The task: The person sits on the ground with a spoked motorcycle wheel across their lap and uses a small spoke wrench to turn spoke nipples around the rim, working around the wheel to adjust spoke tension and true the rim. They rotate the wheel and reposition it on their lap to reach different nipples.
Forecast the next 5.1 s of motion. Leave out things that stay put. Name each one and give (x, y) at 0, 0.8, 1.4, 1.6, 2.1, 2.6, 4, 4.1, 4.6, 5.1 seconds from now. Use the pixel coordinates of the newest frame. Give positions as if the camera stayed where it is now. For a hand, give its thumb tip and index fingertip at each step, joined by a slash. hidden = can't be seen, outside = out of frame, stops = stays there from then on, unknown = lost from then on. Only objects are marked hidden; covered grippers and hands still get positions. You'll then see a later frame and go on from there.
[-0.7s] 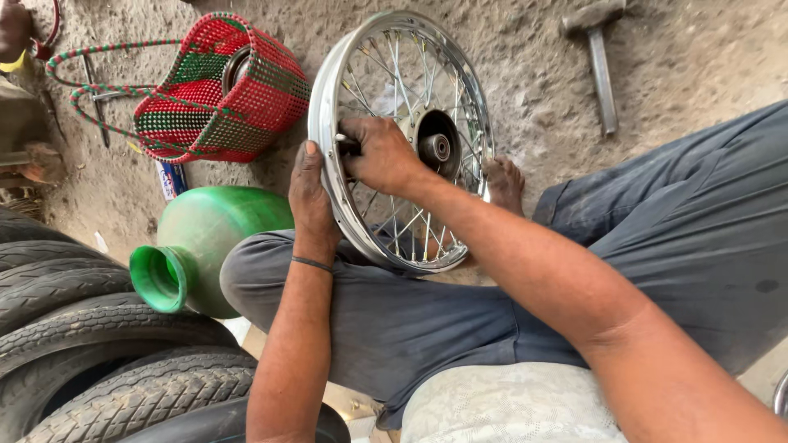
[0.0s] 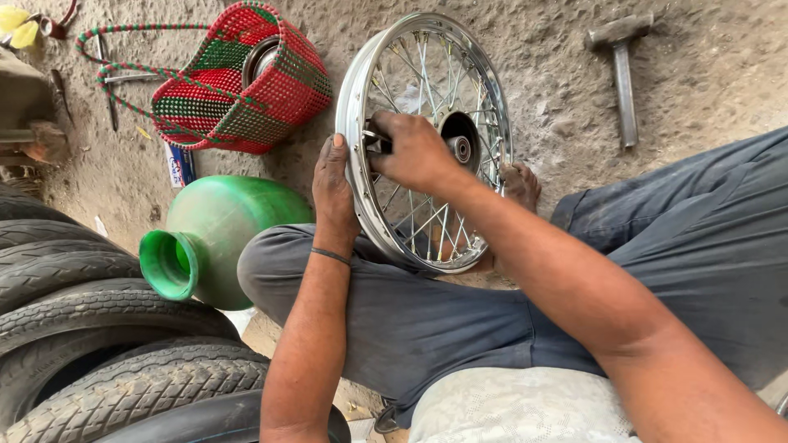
small metal spoke wrench: (374, 139) (380, 160) (399, 141) (392, 167) (403, 108) hidden (407, 171) (406, 168) (409, 114) hidden
left hand: (335, 137)/(359, 137) (333, 139)/(361, 140) (353, 153)/(378, 160) (356, 149)/(389, 162) (365, 149)/(390, 155) (371, 147)/(396, 159) (364, 147)/(400, 164) (364, 147)/(401, 164) (363, 149)/(387, 158) (359, 143)/(392, 161)
right hand: (373, 156)/(373, 123) (384, 177)/(377, 161) (411, 154)/(416, 150) (403, 170)/(405, 166) (390, 126)/(398, 125) (404, 93)/(415, 108) (424, 168)/(438, 181) (427, 160)/(441, 182) (398, 116)/(421, 132) (390, 216)/(397, 188)

